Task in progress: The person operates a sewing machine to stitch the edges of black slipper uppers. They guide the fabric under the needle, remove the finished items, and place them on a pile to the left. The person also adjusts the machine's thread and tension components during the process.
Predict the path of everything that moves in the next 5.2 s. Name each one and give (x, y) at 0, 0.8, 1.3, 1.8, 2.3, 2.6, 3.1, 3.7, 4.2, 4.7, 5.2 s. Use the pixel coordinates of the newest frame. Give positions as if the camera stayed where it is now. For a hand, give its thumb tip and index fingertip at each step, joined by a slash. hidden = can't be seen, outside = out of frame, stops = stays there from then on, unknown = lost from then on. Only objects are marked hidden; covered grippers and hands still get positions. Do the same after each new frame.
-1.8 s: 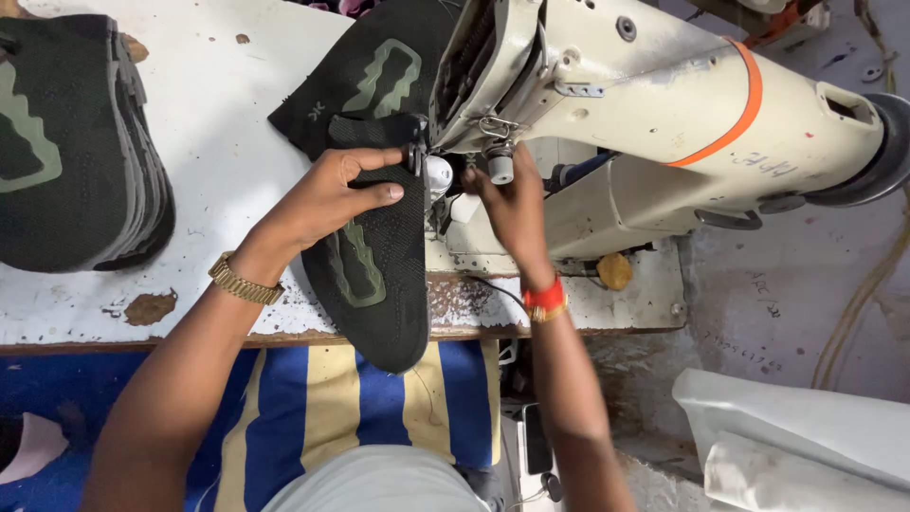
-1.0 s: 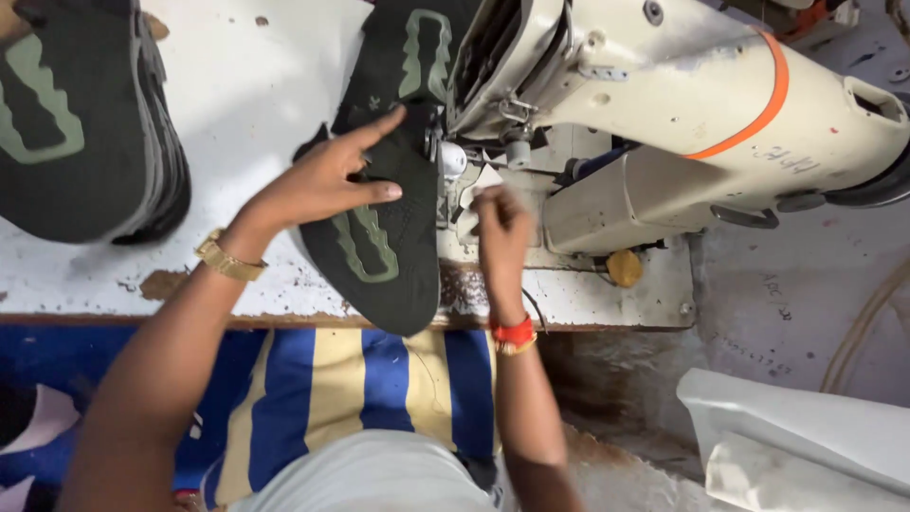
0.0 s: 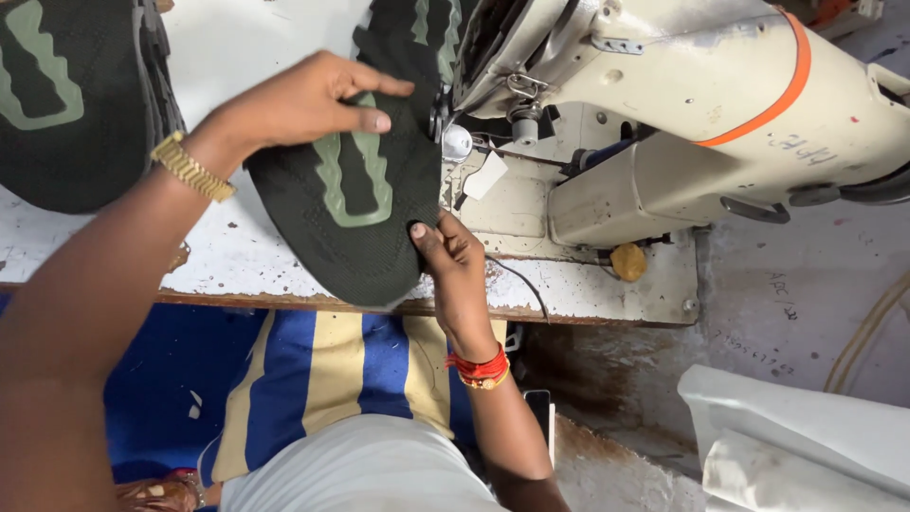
black slipper upper with green trim: (353, 174) (361, 77) (311, 83) (314, 168) (343, 181) (345, 153) (357, 88) (375, 30) (394, 16) (405, 37) (405, 37)
black slipper upper with green trim: (43, 78) (43, 78) (43, 78) (43, 78) (43, 78) (43, 78) (43, 78) (43, 78) (43, 78) (43, 78) outside
left hand: (386, 130)/(407, 93) (376, 23)/(371, 29) (295, 17)/outside (295, 194)/(294, 132) (373, 234)/(349, 159) (388, 214)/(362, 126) (398, 141)/(367, 56) (397, 56)/outside (414, 57)/outside (224, 150)/(144, 71) (29, 142)/(15, 109)
right hand: (416, 228)/(408, 204) (419, 166)/(411, 187) (412, 156)/(407, 175) (419, 157)/(413, 178) (413, 225)/(401, 222) (418, 200)/(409, 224) (577, 208)/(600, 182) (700, 237)/(742, 196) (692, 236)/(740, 204) (442, 307)/(446, 276) (419, 301)/(413, 272)

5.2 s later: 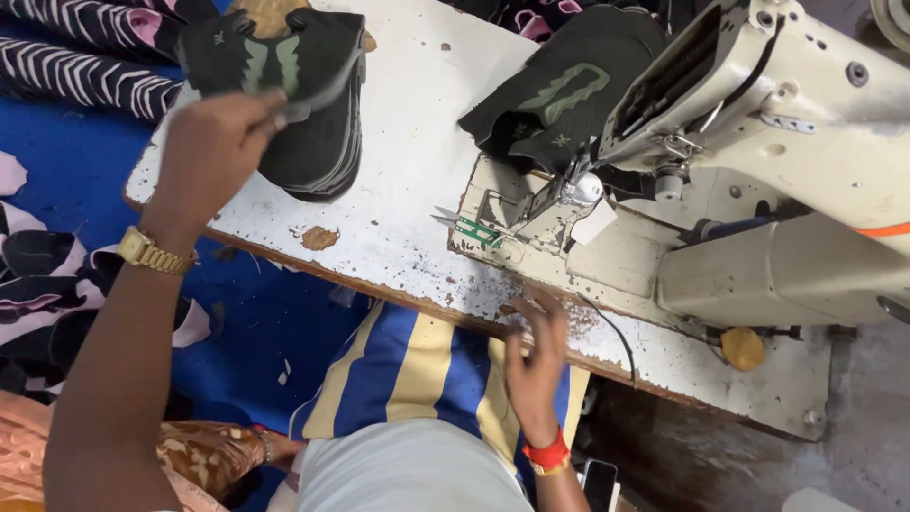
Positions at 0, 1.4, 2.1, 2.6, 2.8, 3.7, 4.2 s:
black slipper upper with green trim: (273, 68) (510, 260) (516, 247) (509, 230) (507, 233) (494, 232) (491, 224)
left hand: (281, 131)/(279, 107) (545, 224)/(564, 180) (548, 222)/(574, 162) (557, 195)/(579, 153) (555, 198)/(580, 157) (516, 217)/(563, 152) (512, 201)/(562, 153)
right hand: (521, 330)/(524, 301) (551, 250)/(544, 279) (559, 225)/(549, 243) (610, 219)/(594, 216) (626, 189)/(635, 174) (551, 246)/(534, 241) (525, 273)/(513, 257)

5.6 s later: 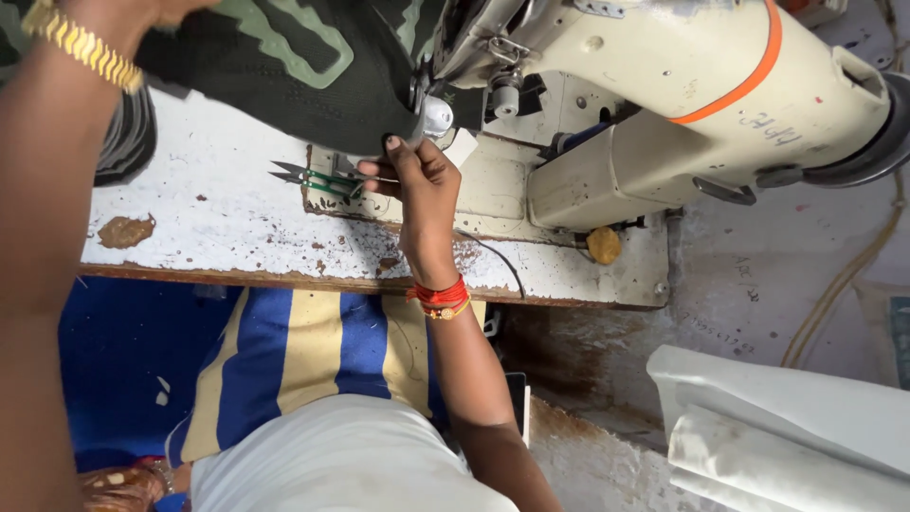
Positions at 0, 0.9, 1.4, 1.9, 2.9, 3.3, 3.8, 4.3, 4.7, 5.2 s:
black slipper upper with green trim: (291, 43) (277, 131) (229, 146) (261, 79) (253, 51) stops
silver bobbin cover: (437, 117) (437, 117) (437, 117) (437, 117) (413, 89) (418, 75) (419, 84) (416, 87) (395, 100) (428, 81)
dark sewing machine handwheel: (879, 142) (879, 142) (864, 125) (862, 123) (856, 115) stops
right hand: (395, 142)/(388, 158) (771, 153)/(766, 139) outside/(894, 111) unknown

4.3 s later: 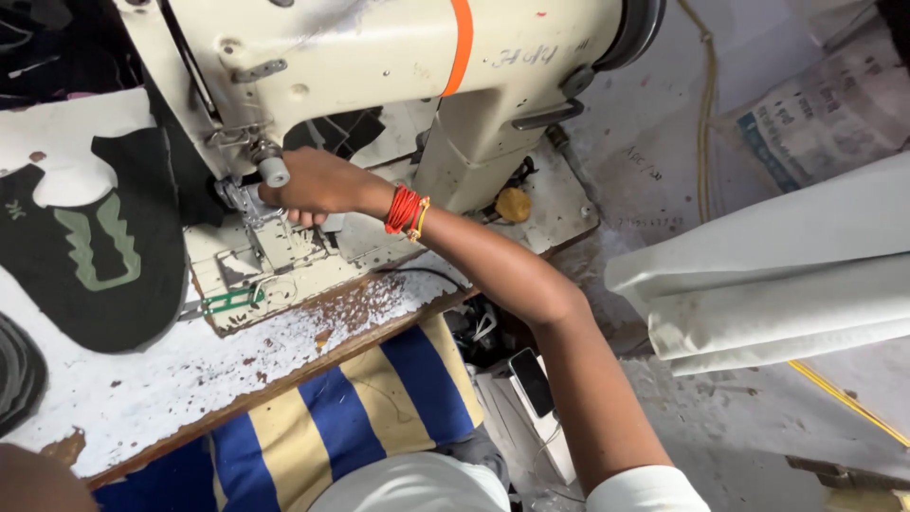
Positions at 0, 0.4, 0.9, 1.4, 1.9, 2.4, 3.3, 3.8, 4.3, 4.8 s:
silver bobbin cover: (256, 201) (249, 216) (274, 184) (308, 190) (311, 188) (313, 187) (303, 199) (334, 249) (357, 286) (357, 289)
small metal bobbin: hidden hidden hidden (269, 200) (269, 200) (269, 200) (267, 203) (322, 297) (316, 303) (338, 312)
left hand: (351, 339)/(347, 314) (467, 419)/(463, 384) (252, 341)/(236, 324) (252, 337)/(232, 316) (248, 342)/(232, 320) (249, 342)/(234, 319) (248, 345)/(233, 321) (311, 323)/(282, 281) (307, 316)/(303, 292) (313, 327)/(320, 315)
right hand: (262, 191)/(283, 205) (261, 213)/(268, 210) (276, 180)/(278, 182) (313, 195)/(287, 179) (288, 200)/(279, 191) (312, 190)/(310, 178) (293, 220)/(290, 213) (339, 303)/(352, 298) (367, 304)/(357, 281) (341, 326)/(342, 308)

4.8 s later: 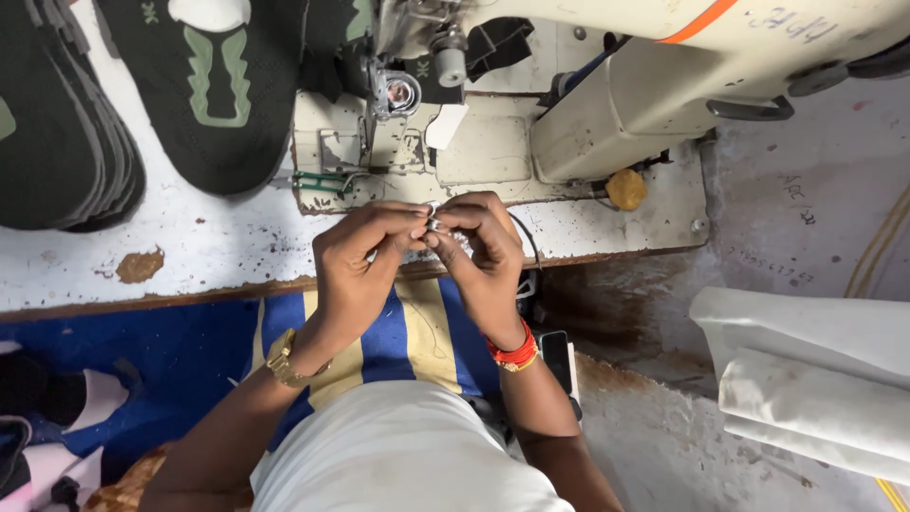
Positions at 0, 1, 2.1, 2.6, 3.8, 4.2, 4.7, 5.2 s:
silver bobbin cover: (437, 209) (434, 214) (434, 214) (434, 214) (434, 214) (438, 206) (443, 195) (449, 184)
small metal bobbin: (432, 222) (475, 212) (484, 218) (484, 218) hidden hidden hidden hidden
left hand: (408, 227)/(420, 216) (232, 198)/(231, 201) (371, 222)/(361, 197) (373, 231)/(361, 205) (477, 248)/(475, 272) (419, 272)/(407, 307) (370, 288)/(358, 309) (319, 235)/(313, 233)
right hand: (432, 236)/(440, 218) (471, 223)/(479, 216) (688, 128)/(685, 127) (676, 123)/(675, 111) (494, 269)/(510, 249) (435, 237)/(426, 209) (427, 227)/(425, 207) (452, 217)/(454, 200)

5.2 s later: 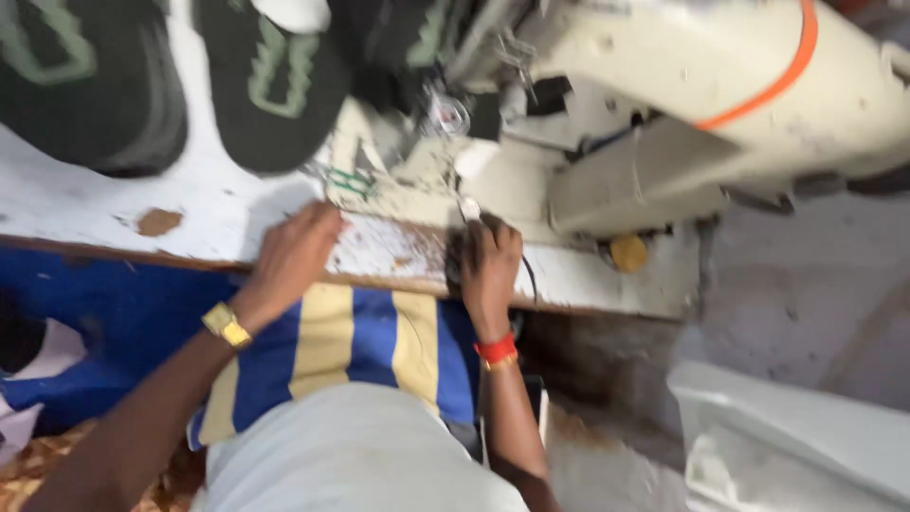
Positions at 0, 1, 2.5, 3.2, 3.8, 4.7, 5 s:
left hand: (342, 234)/(336, 231) (348, 235)/(333, 239) (342, 240)/(326, 237) (341, 242)/(326, 241) (321, 286)/(317, 278) (271, 280)/(270, 276) (292, 280)/(281, 269)
right hand: (467, 242)/(472, 226) (485, 263)/(483, 242) (683, 203)/(681, 196) (664, 210)/(676, 206) (596, 256)/(627, 235) (666, 225)/(660, 219) (682, 215)/(677, 210)

